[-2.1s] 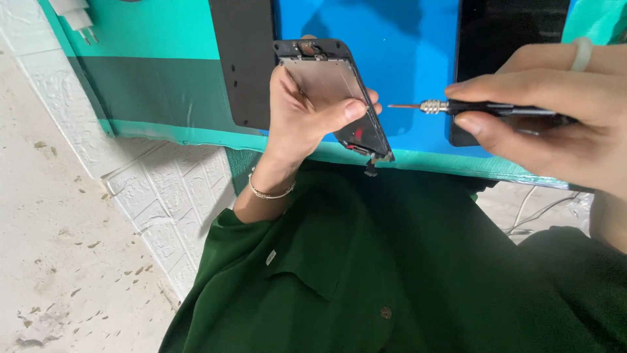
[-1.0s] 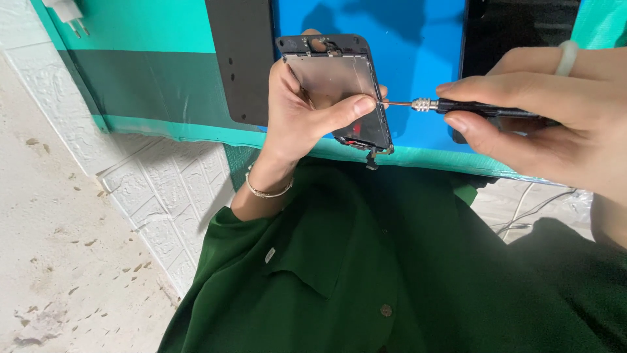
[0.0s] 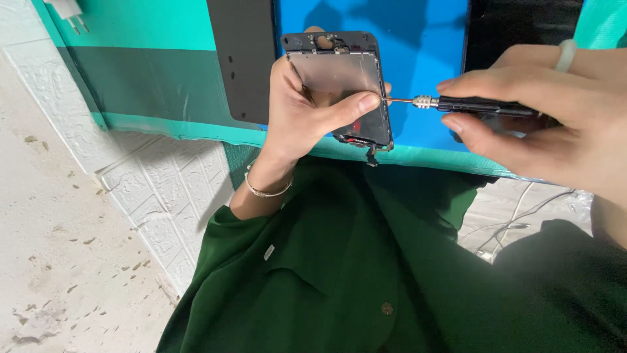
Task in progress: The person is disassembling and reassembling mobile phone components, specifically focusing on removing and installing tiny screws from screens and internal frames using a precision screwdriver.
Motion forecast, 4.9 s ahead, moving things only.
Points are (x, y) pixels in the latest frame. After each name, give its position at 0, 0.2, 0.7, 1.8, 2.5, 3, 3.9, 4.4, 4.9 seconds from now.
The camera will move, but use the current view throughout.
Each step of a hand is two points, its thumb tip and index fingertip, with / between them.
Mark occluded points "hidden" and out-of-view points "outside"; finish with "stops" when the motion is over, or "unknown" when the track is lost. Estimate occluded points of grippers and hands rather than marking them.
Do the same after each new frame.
phone screen assembly with metal backplate: (339, 89) (340, 88) (341, 85) (341, 83) (345, 88) (341, 81) (340, 40) (337, 30) (337, 30)
black precision screwdriver: (468, 105) (469, 104) (471, 95) (469, 92) (469, 95) (467, 90) (574, 36) (593, 46) (602, 37)
left hand: (373, 103)/(357, 76) (369, 108)/(338, 61) (376, 100)/(361, 70) (377, 94)/(370, 78) (380, 101)/(361, 65) (379, 94)/(371, 59) outside outside unknown
right hand: (454, 134)/(440, 84) (454, 128)/(446, 84) (444, 126)/(445, 66) (442, 111)/(440, 74) (440, 107)/(435, 77) (440, 105)/(439, 90) (545, 40)/(545, 0) (566, 54)/(570, 0) (569, 47)/outside

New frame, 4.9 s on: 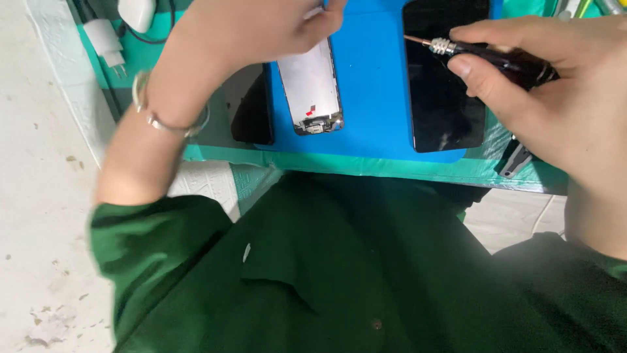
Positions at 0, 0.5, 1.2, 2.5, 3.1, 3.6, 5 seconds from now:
black precision screwdriver: (478, 54) (441, 111) (427, 124) (424, 132) (421, 128) (421, 128) (441, 102)
right hand: (456, 61)/(458, 27) (418, 131)/(410, 92) (414, 142)/(408, 97) (424, 147)/(415, 98) (420, 145)/(407, 102) (407, 134)/(410, 107) (417, 111)/(429, 81)

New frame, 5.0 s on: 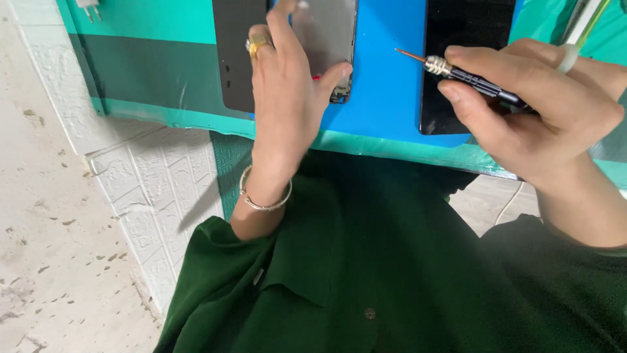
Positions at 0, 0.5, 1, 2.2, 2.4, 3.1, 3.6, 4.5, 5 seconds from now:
phone screen assembly with metal backplate: (325, 34) (328, 36) (324, 40) (350, 24) (338, 15) (341, 12) (347, 14) (290, 24) (223, 36)
black precision screwdriver: (470, 79) (483, 73) (457, 97) (448, 102) (446, 98) (440, 94) (442, 101) (477, 38) (469, 82)
left hand: (348, 69)/(300, 9) (354, 66)/(301, 5) (343, 73)/outside (368, 89)/outside (365, 76)/outside (365, 78)/(356, 66) (372, 86)/(356, 56) (315, 69)/(308, 27) (257, 72)/(226, 29)
right hand: (442, 88)/(461, 56) (455, 84)/(474, 50) (433, 113)/(438, 75) (445, 123)/(432, 80) (440, 122)/(431, 79) (433, 114)/(426, 72) (439, 119)/(429, 79) (453, 61)/(470, 27) (395, 109)/(491, 56)

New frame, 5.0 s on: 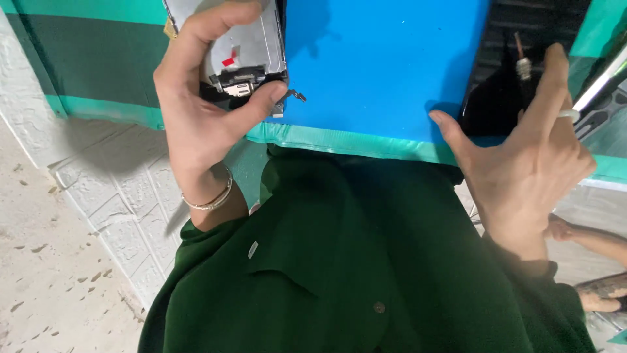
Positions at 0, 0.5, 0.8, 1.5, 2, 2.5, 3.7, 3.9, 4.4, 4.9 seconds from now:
phone screen assembly with metal backplate: (240, 31) (180, 78) (164, 88) (351, 18) (366, 19) stops
black precision screwdriver: (526, 83) (322, 115) (298, 98) (517, 93) (502, 87) (535, 105) (468, 213) (465, 213) (468, 221) (481, 225)
left hand: (283, 78)/(245, 21) (224, 144)/(189, 67) (201, 153)/(173, 80) (355, 82)/(366, 48) (429, 136)/(440, 121) (417, 134)/(409, 123) (371, 211)/(403, 200) (379, 212)/(400, 200) (386, 216)/(404, 202) (405, 215)/(419, 207)
right hand: (429, 110)/(556, 54) (314, 113)/(314, 98) (288, 92)/(294, 83) (461, 113)/(462, 116) (459, 120)/(441, 132) (478, 128)/(437, 111) (451, 228)/(458, 178) (446, 228)/(455, 178) (479, 244)/(450, 186) (449, 235)/(482, 195)

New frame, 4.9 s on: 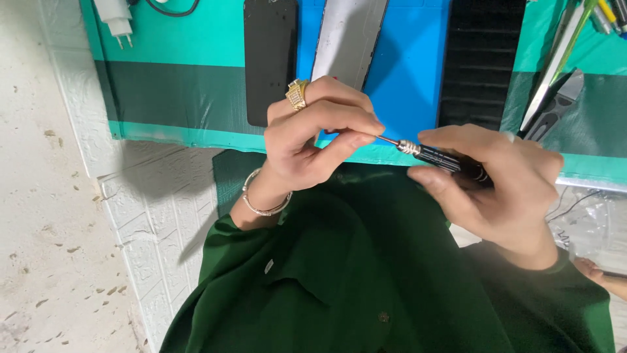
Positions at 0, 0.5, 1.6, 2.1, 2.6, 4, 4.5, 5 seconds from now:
black precision screwdriver: (434, 158) (440, 160) (439, 159) (433, 120) (417, 120) (397, 97) stops
left hand: (369, 130)/(378, 125) (376, 134)/(382, 130) (392, 148)/(387, 134) (357, 109)/(360, 84) (351, 102)/(354, 88) (342, 98)/(354, 86) stops
right hand: (413, 169)/(431, 136) (416, 167)/(434, 143) (419, 168)/(435, 140) (422, 126)/(430, 109) (405, 123)/(414, 108) (384, 97)/(394, 88) stops

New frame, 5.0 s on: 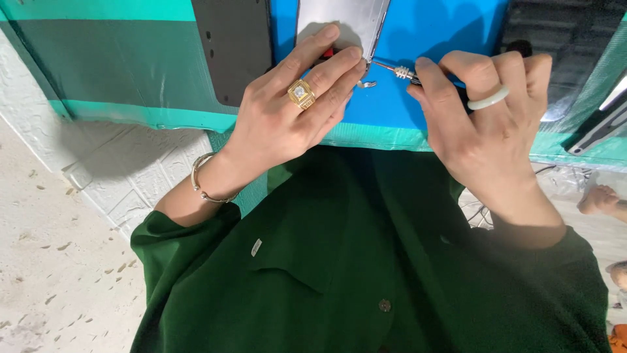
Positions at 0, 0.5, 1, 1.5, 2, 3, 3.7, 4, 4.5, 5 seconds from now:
phone screen assembly with metal backplate: (340, 20) (340, 20) (340, 20) (340, 20) (340, 20) (331, 31) (334, 71) (335, 77) (334, 82) (334, 82)
black precision screwdriver: (429, 80) (427, 82) (422, 82) (423, 83) (421, 83) (405, 107) (392, 146) (390, 147) (409, 150) (443, 175)
left hand: (347, 79)/(363, 65) (346, 77)/(361, 64) (346, 80)/(357, 66) (345, 84)/(359, 66) (346, 83)/(357, 67) (331, 99)/(344, 90) (327, 142)/(342, 130) (340, 148)/(339, 115) (348, 156)/(336, 127) (378, 174)/(373, 143)
right hand: (404, 85)/(422, 60) (409, 80)/(424, 72) (402, 85)/(421, 72) (396, 86)/(417, 64) (393, 80)/(411, 64) (386, 106)/(401, 99) (376, 150)/(388, 137) (373, 149)/(386, 139) (390, 154)/(405, 140) (415, 172)/(433, 153)

